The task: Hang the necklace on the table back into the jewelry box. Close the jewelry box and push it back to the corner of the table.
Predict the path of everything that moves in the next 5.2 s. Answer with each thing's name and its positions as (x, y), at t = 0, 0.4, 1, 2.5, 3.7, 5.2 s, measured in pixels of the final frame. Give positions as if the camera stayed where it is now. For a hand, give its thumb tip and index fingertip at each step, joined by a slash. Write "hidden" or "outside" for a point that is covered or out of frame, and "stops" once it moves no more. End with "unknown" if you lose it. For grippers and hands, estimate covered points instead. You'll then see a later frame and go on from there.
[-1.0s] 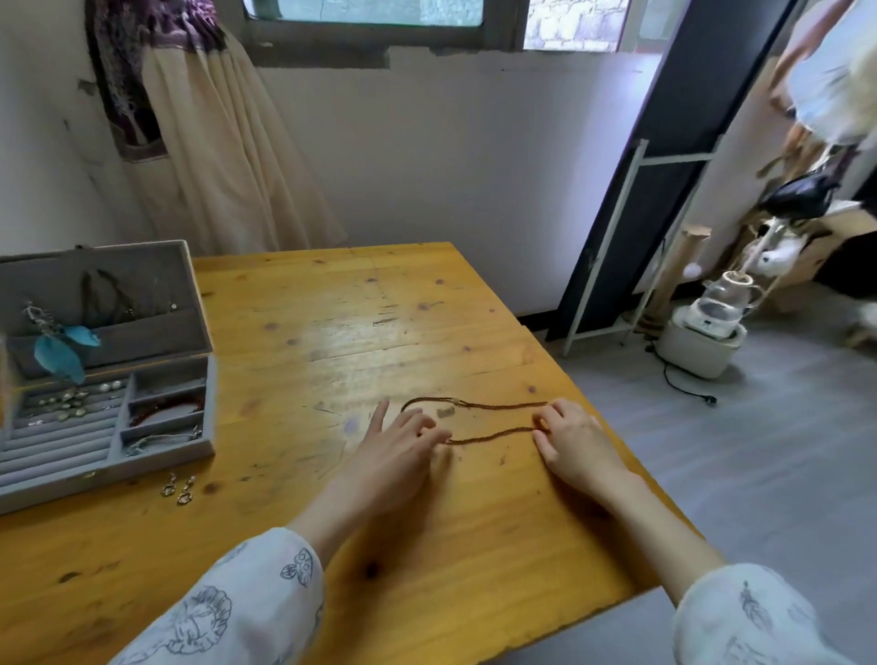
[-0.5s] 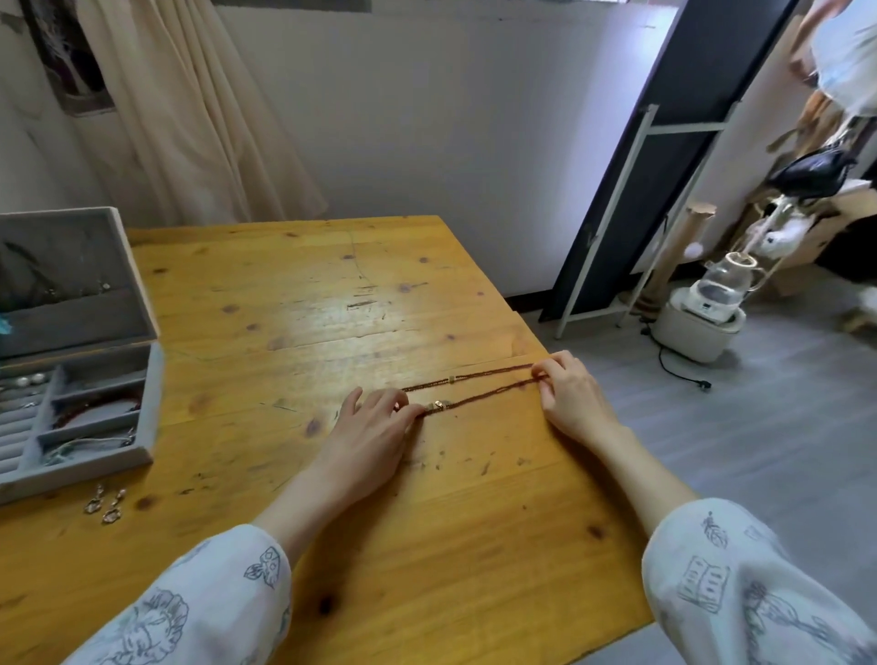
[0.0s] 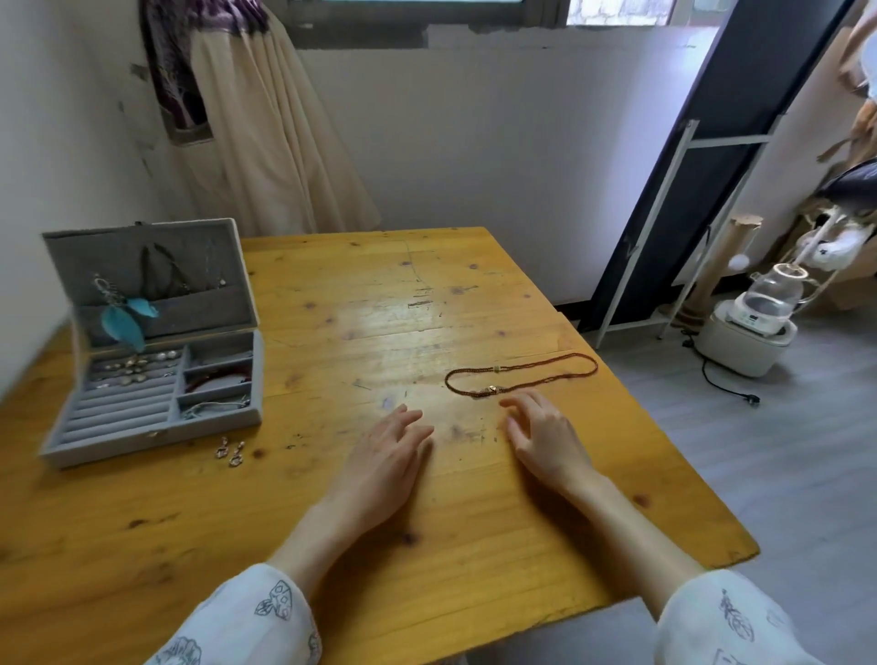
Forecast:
small silver drop earring: (222, 448) hidden hidden (568, 443) (578, 412) hidden
small silver drop earring: (237, 455) (237, 455) hidden (592, 429) (592, 418) hidden
gray jewelry box: (162, 350) (162, 350) (162, 350) (162, 350) (162, 350) (182, 361)
left hand: (430, 442)/(434, 420) (223, 479)/(240, 449) (222, 439)/(225, 425) (561, 429)/(563, 431) (421, 389)/(432, 380) (44, 253)/(44, 234)
right hand: (506, 417)/(498, 402) (305, 446)/(298, 432) (238, 433)/(242, 431) (590, 413)/(579, 414) (465, 363)/(457, 365) (175, 240)/(196, 223)

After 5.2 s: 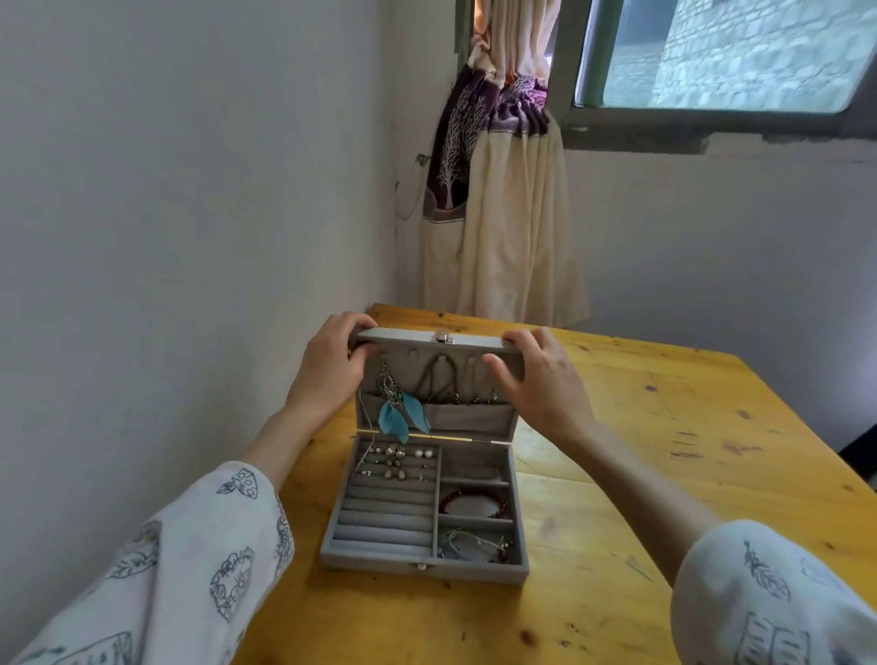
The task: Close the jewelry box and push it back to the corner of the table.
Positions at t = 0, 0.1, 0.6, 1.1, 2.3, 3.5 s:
gray jewelry box: (432, 459) (432, 458) (431, 469) (431, 465) (426, 467) (327, 444)
left hand: (372, 340)/(376, 322) (362, 352)/(369, 334) (339, 516)/(344, 485) (335, 557)/(343, 534) (421, 565)/(399, 482) (379, 506)/(359, 455)
right hand: (488, 352)/(503, 333) (494, 364)/(504, 347) (495, 505)/(509, 486) (486, 559)/(494, 526) (504, 550)/(484, 513) (389, 434)/(386, 406)

